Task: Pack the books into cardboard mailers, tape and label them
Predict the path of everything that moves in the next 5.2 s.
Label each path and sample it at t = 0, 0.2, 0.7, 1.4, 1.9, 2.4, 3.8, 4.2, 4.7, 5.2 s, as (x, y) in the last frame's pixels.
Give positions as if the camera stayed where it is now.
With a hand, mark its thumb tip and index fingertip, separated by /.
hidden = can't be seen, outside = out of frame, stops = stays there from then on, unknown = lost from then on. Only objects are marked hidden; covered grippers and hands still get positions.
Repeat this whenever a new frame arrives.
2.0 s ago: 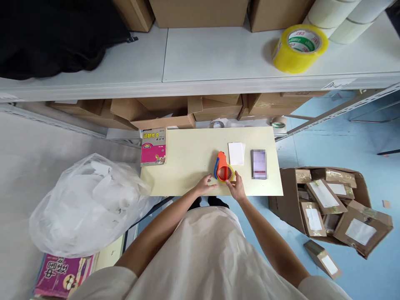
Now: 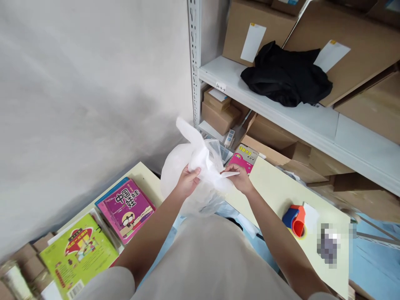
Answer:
white foam wrapping sheet: (203, 158) (208, 155) (204, 165) (317, 189) (323, 202) (315, 197) (305, 190) (305, 190) (305, 190) (310, 194)
pink and grey book: (242, 159) (242, 159) (242, 159) (242, 159) (242, 159) (242, 159) (247, 157) (267, 176) (267, 208) (266, 208)
left hand: (201, 167)/(202, 159) (202, 162)/(201, 154) (184, 161)/(184, 160) (248, 177)/(244, 173) (247, 188)/(244, 189) (256, 210)/(255, 204) unknown
right hand: (223, 174)/(226, 173) (236, 174)/(236, 177) (225, 166)/(221, 169) (267, 210)/(268, 202) (293, 209)/(290, 209) (279, 205)/(282, 195) (254, 162)/(253, 163) (278, 187)/(273, 185) (275, 223)/(273, 220) (272, 221)/(275, 217)

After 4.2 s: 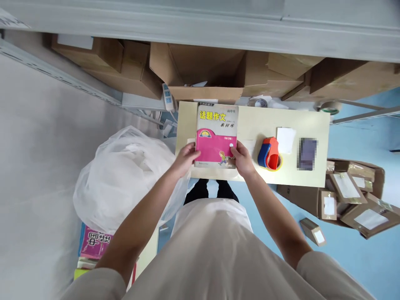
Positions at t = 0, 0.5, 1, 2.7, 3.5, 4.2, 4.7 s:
white foam wrapping sheet: (244, 154) (244, 154) (240, 162) (226, 160) (218, 154) (208, 154) (197, 133)
pink and grey book: (216, 136) (238, 159) (238, 160) (224, 155) (218, 150) (208, 154) (198, 133)
left hand: (202, 153)/(202, 147) (224, 173)/(225, 167) (226, 175)/(228, 160) (217, 172)/(218, 161) (221, 159)/(217, 153) (199, 166)/(193, 155) (189, 149)/(183, 138)
right hand: (230, 146)/(228, 142) (249, 170)/(248, 166) (246, 170)/(249, 162) (231, 169)/(233, 161) (210, 169)/(216, 159) (218, 170)/(219, 161) (211, 148)/(212, 138)

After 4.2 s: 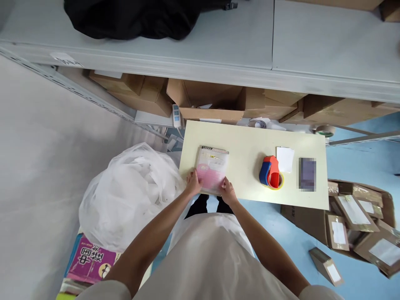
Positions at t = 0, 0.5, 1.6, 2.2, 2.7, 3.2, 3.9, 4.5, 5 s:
white foam wrapping sheet: (211, 169) (202, 149) (198, 140) stops
pink and grey book: (211, 169) (202, 149) (197, 141) stops
left hand: (202, 180)/(196, 169) (193, 163)/(188, 153) (189, 192)/(188, 182) (181, 275)/(176, 261) outside outside outside outside outside
right hand: (220, 186)/(222, 176) (214, 164)/(215, 153) unknown

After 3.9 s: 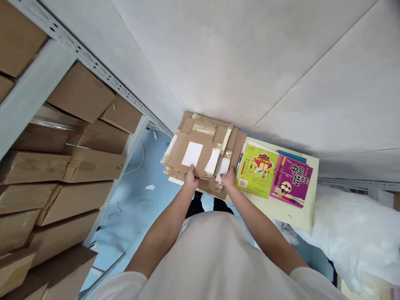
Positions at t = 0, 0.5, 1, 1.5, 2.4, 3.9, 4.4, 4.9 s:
brown cardboard mailer box: (226, 162) (216, 162) (232, 185) (259, 207) outside outside outside outside
bunch of flattened cardboard boxes: (198, 148) (184, 144) (186, 147) (192, 156) (244, 239) hidden hidden hidden
left hand: (192, 165)/(193, 165) (178, 159)/(181, 158) (181, 162)/(183, 159) (198, 173)/(200, 174) (314, 251)/(302, 227) outside outside outside
right hand: (220, 173)/(223, 166) (223, 170)/(225, 162) (255, 203)/(256, 191) (292, 256)/(294, 238) outside unknown

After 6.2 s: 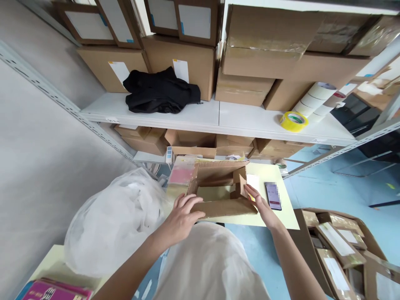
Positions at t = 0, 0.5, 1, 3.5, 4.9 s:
brown cardboard mailer box: (220, 189) (215, 196) (223, 185) (226, 191) (225, 183)
left hand: (194, 216)/(207, 212) (186, 222)/(196, 191) (202, 210)/(203, 187) (204, 189)/(201, 175) (220, 192)/(217, 177)
right hand: (256, 196)/(245, 187) (241, 224)/(239, 190) (252, 211)/(245, 191) (245, 196)/(243, 185) (266, 200)/(270, 199)

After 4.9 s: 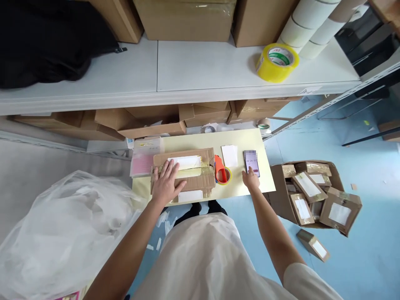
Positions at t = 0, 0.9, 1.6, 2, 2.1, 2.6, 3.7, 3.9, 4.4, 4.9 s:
orange and blue tape dispenser: (221, 171) (224, 166) (193, 169) (200, 167) (200, 167) (199, 169) (188, 156) (201, 156) (201, 162) (202, 163)
brown cardboard mailer box: (184, 174) (181, 179) (175, 194) (158, 197) (158, 197) (158, 197) (158, 197) (158, 197) (174, 184) (168, 190)
left hand: (185, 181)/(180, 163) (187, 189)/(179, 166) (187, 205)/(182, 179) (167, 172)/(176, 168) (168, 169)/(174, 169) (158, 179)/(166, 177) (131, 163)/(135, 167) (138, 169)/(140, 172) (157, 170)/(162, 172) (170, 193)/(166, 156)
right hand: (244, 171)/(249, 168) (222, 178)/(223, 176) (192, 170)/(208, 174) (199, 166)/(213, 171) (199, 166)/(213, 171) (198, 168)/(216, 171) (179, 157)/(203, 160) (194, 156)/(210, 159) (196, 162)/(209, 165) (197, 160)/(211, 165)

